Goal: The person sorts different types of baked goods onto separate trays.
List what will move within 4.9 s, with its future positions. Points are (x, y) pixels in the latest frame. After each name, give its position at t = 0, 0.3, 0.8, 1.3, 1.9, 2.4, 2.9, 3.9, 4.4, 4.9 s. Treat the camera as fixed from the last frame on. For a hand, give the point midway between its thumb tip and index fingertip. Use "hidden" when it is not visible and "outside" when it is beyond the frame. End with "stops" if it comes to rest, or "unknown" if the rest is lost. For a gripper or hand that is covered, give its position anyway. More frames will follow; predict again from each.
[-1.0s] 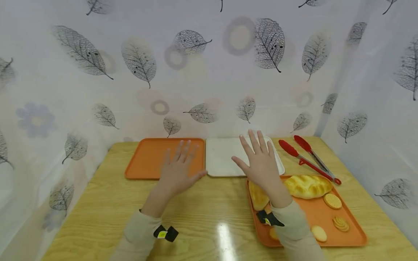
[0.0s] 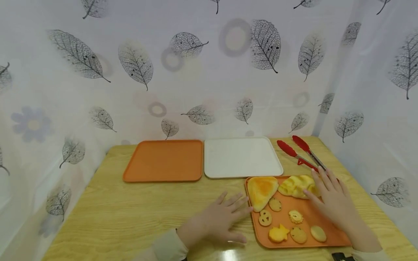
orange tray with assorted cookies: (303, 210) (303, 210) (300, 210) (288, 212) (263, 213) (240, 211) (229, 213) (220, 216) stops
long ridged bread: (298, 186) (298, 186) (299, 184) (289, 187) (266, 187) (247, 186) (239, 188) (232, 191) stops
triangular bread: (262, 191) (262, 191) (259, 189) (247, 192) (223, 193) (204, 192) (194, 194) (187, 197) stops
round patterned cracker: (331, 200) (331, 200) (329, 200) (317, 202) (291, 203) (272, 202) (262, 202) (255, 205) stops
small brown chocolate chip cookie: (275, 205) (275, 205) (273, 204) (260, 207) (235, 208) (216, 207) (205, 209) (198, 212) stops
left hand: (251, 224) (254, 228) (252, 227) (238, 230) (210, 227) (189, 218) (179, 216) (171, 219) unknown
right hand: (308, 180) (328, 192) (333, 201) (319, 207) (298, 214) (282, 214) (274, 214) (270, 196) (287, 156) (307, 153)

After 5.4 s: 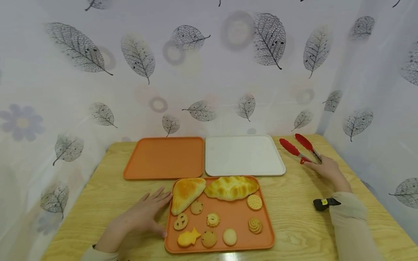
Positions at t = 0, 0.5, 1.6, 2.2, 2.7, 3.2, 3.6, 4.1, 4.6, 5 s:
red and steel tongs: (309, 156) (308, 155) (290, 146) (275, 161) (271, 176) (271, 177) (273, 177) (277, 162) (243, 139) (221, 133)
long ridged bread: (232, 188) (232, 188) (232, 188) (232, 188) (232, 188) (232, 188) (234, 184) (232, 167) (209, 146) (192, 138)
right hand: (311, 162) (314, 164) (297, 156) (281, 170) (272, 179) (272, 180) (275, 177) (276, 162) (249, 141) (228, 136)

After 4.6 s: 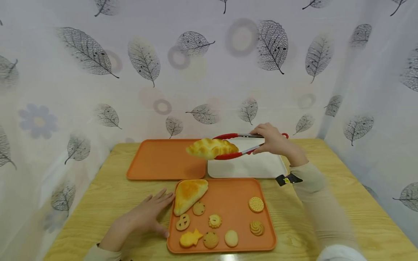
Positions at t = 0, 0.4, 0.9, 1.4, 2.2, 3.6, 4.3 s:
red and steel tongs: (244, 144) (225, 137) (207, 142) (204, 142) (211, 144) (219, 178) (222, 178)
long ridged bread: (212, 149) (195, 140) (180, 146) (178, 147) (176, 144) stops
right hand: (251, 145) (230, 139) (211, 143) (207, 144) (216, 144) (227, 176) (229, 178)

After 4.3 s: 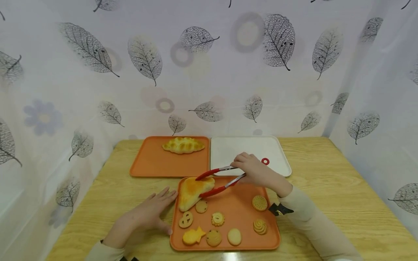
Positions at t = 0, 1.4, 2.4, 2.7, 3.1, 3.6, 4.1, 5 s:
red and steel tongs: (226, 177) (219, 152) (184, 151) (179, 152) (175, 153) (188, 148) (216, 155) (264, 179)
triangular bread: (194, 191) (188, 158) (157, 160) (151, 161) stops
right hand: (233, 177) (225, 152) (191, 152) (185, 154) (181, 155) (194, 150) (222, 157) (270, 182)

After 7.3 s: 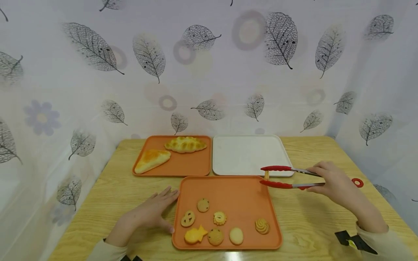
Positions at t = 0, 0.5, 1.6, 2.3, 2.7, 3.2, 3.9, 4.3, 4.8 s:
red and steel tongs: (298, 178) (303, 158) (292, 146) (291, 145) (291, 148) (282, 158) (255, 178) (242, 189) (233, 196)
round patterned cracker: (266, 175) (277, 152) (271, 143) (267, 142) stops
right hand: (307, 182) (313, 164) (299, 151) (297, 150) (299, 154) (291, 164) (262, 181) (249, 191) (239, 198)

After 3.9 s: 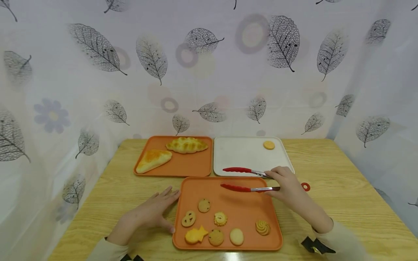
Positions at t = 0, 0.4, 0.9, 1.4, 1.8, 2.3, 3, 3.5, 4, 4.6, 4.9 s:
red and steel tongs: (257, 181) (244, 192) (235, 199) (232, 199) (233, 198) (247, 181) (283, 158) (299, 159) (301, 166) (301, 167) (297, 164)
small brown chocolate chip cookie: (204, 205) (204, 205) (204, 205) (204, 204) (205, 201) (218, 181) (255, 150) (271, 152) (275, 161) stops
right hand: (265, 184) (251, 194) (241, 201) (238, 203) (239, 200) (253, 184) (291, 163) (306, 164) (308, 171) (308, 171) (304, 169)

